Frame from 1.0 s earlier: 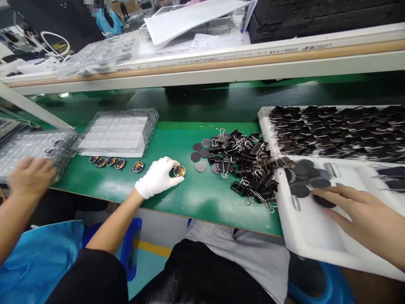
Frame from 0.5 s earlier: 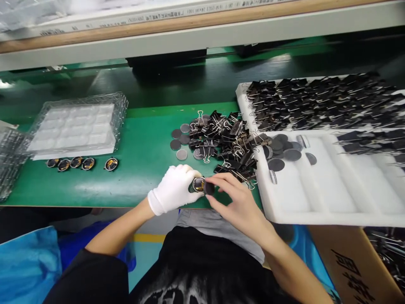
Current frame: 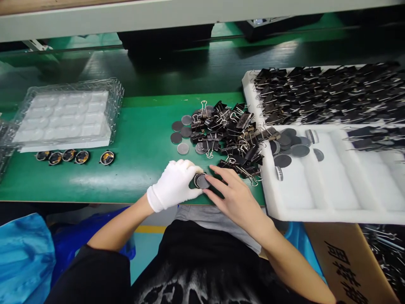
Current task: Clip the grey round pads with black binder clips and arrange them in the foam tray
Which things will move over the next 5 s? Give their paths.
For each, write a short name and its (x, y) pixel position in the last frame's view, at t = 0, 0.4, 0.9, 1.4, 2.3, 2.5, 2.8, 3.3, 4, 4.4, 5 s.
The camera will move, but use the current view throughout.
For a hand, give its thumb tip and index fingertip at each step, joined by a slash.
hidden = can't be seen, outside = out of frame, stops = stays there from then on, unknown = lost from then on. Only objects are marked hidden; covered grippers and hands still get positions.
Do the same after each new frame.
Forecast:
round metal watch case: (201, 181) (204, 181) (208, 183) (208, 187) (205, 186) (204, 183) (198, 180) (196, 180) (204, 190) (203, 188) (203, 184)
grey round pad: (202, 181) (204, 180) (209, 182) (209, 186) (205, 184) (204, 182) (198, 179) (197, 178) (204, 189) (203, 187) (203, 183)
black binder clip: hidden hidden hidden (185, 170) (187, 177) (186, 177) (187, 177) (188, 176) (205, 180) (208, 184) (212, 190)
black binder clip: hidden hidden hidden hidden hidden hidden hidden hidden (199, 139) (179, 175) (185, 171)
left hand: (200, 186)/(200, 172) (204, 177)/(200, 159) (196, 147)/(198, 139) (179, 169)/(191, 157) (193, 137)/(179, 127) (186, 136)/(174, 127) (184, 135)/(175, 130) (186, 135)/(176, 129) (198, 142)/(191, 141) (172, 170)/(184, 166) (194, 129)/(185, 120)
right hand: (207, 190)/(202, 178) (203, 188)/(206, 166) (207, 189)/(211, 167) (211, 195)/(204, 185) (212, 192)/(201, 187) (214, 191)/(199, 185) (207, 190)/(192, 183) (203, 189)/(192, 183) (203, 199)/(211, 185) (218, 189)/(199, 181) (206, 189)/(205, 178)

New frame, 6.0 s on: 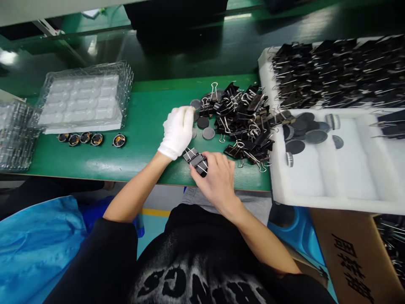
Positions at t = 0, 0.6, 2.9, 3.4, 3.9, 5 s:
round metal watch case: (197, 161) (263, 177) hidden hidden hidden hidden
grey round pad: (197, 160) (263, 175) hidden hidden hidden hidden
black binder clip: (202, 168) (275, 182) hidden hidden hidden hidden
black binder clip: (190, 155) (254, 169) hidden hidden hidden hidden
round metal watch case: (119, 141) (119, 141) (119, 141) (119, 141) (171, 143) (246, 168)
round metal watch case: (97, 139) (97, 139) (97, 139) (132, 143) hidden (162, 135)
round metal watch case: (85, 138) (85, 138) (85, 138) (123, 136) hidden (155, 124)
round metal watch case: (63, 137) hidden (62, 143) hidden hidden (141, 134)
grey round pad: hidden hidden (291, 149) (300, 148) (318, 147) (246, 167)
left hand: (188, 114)/(193, 115) (255, 148)/(236, 164) (46, 134)/(54, 138) (137, 145)/(123, 134) (175, 154)/(171, 139) (240, 175)/(245, 150)
right hand: (195, 166)/(202, 156) (259, 178)/(258, 177) unknown

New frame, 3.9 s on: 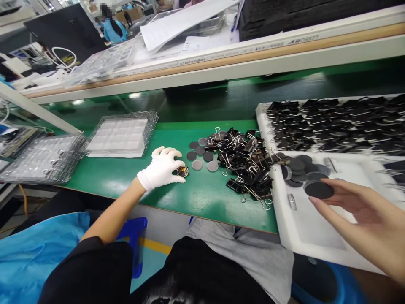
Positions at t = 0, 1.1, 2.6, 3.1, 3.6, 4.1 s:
round metal watch case: (182, 171) (246, 201) (288, 188) (254, 207) (222, 201) (218, 198)
grey round pad: (319, 190) (244, 201) (285, 190) (252, 209) (221, 200) (218, 197)
black binder clip: hidden hidden (260, 182) (208, 191) (204, 194) (204, 194)
left hand: (184, 182)/(183, 168) (239, 209)/(244, 185) (244, 195)/(221, 184) (205, 190)/(182, 188) (214, 160)/(206, 155) (206, 160)/(201, 160)
right hand: (313, 199)/(322, 182) (244, 201)/(238, 188) (277, 192)/(271, 180) (252, 207)/(244, 193) (221, 214)/(215, 185) (225, 205)/(213, 189)

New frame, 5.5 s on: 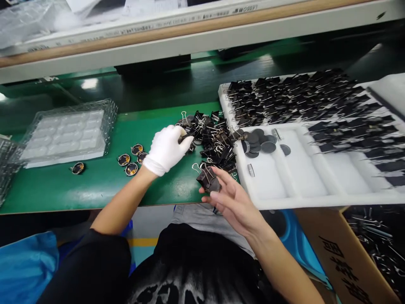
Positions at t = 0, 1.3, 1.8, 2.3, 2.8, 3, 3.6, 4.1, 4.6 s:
round metal watch case: (213, 186) (187, 194) (184, 185) (180, 184) (179, 185) (184, 186) (183, 169) (371, 149) hidden
grey round pad: (213, 185) (187, 193) (184, 184) (180, 183) (179, 183) (184, 185) (183, 167) (372, 147) hidden
black binder clip: (206, 177) (196, 193) (193, 189) (188, 189) (185, 188) (192, 188) (191, 172) (392, 153) hidden
black binder clip: (189, 138) (174, 188) (173, 182) (173, 182) (172, 181) (178, 184) (175, 165) (352, 147) (338, 154)
left hand: (190, 138)/(184, 139) (180, 150)/(175, 146) (169, 144)/(160, 138) (168, 144)/(162, 139) (163, 144)/(166, 142) (172, 169)/(178, 169) (177, 146)/(159, 161) (189, 186)/(193, 192) (195, 189)/(203, 195)
right hand: (210, 187)/(210, 171) (190, 205)/(198, 185) (186, 191)/(189, 181) (180, 189)/(184, 181) (177, 190)/(182, 180) (181, 188)/(184, 189) (178, 174)/(180, 174) (370, 152)/(368, 148) (354, 152)/(345, 149)

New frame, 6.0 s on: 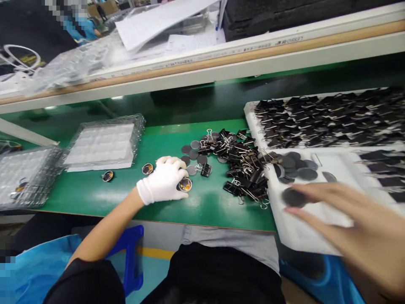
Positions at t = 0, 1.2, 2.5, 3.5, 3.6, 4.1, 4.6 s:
round metal watch case: (184, 184) (218, 201) (240, 183) (214, 204) (214, 204) (210, 199) (211, 200)
black binder clip: (206, 171) (207, 170) (218, 187) (202, 197) stops
grey round pad: (294, 198) (218, 199) (240, 182) (214, 204) (214, 204) (210, 199) (210, 199)
left hand: (186, 194)/(185, 177) (206, 162)/(191, 170) (208, 191)/(192, 192) (206, 161)/(198, 159) (202, 160)/(195, 159) (195, 159)/(191, 159) (196, 159)/(190, 159)
right hand: (274, 218)/(270, 192) (221, 200)/(220, 198) (244, 186)/(245, 177) (219, 214)/(210, 193) (220, 213)/(209, 198) (213, 206)/(207, 194) (211, 206)/(206, 193)

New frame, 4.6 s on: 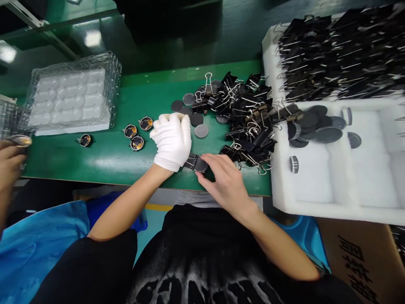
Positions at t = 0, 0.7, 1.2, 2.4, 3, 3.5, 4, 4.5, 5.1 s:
round metal watch case: (201, 165) (225, 181) (233, 179) (197, 175) (194, 169) (193, 169) (193, 171) (186, 163) (184, 161)
black binder clip: (192, 161) (222, 174) (227, 170) (209, 173) (204, 173) (204, 172) (204, 171) (195, 170) (192, 168)
grey round pad: (201, 165) (225, 181) (233, 178) (197, 174) (194, 169) (193, 168) (193, 170) (186, 162) (184, 159)
black binder clip: hidden (229, 151) (222, 143) (176, 150) (178, 143) (176, 156) stops
black binder clip: hidden hidden hidden (185, 138) (208, 138) stops
left hand: (186, 118)/(180, 119) (234, 157)/(222, 145) (227, 148)/(224, 146) (180, 138)/(178, 146) (183, 129)/(182, 139) (170, 155)/(160, 160) (179, 112)/(168, 100) (178, 114)/(167, 102) (175, 114)/(167, 104)
right hand: (202, 171)/(197, 159) (221, 185)/(225, 167) (231, 185)/(237, 168) (216, 178)/(201, 169) (191, 176)/(199, 157) (196, 157)/(193, 149) (195, 179)/(195, 163) (191, 171)/(189, 158) (189, 169)/(185, 157)

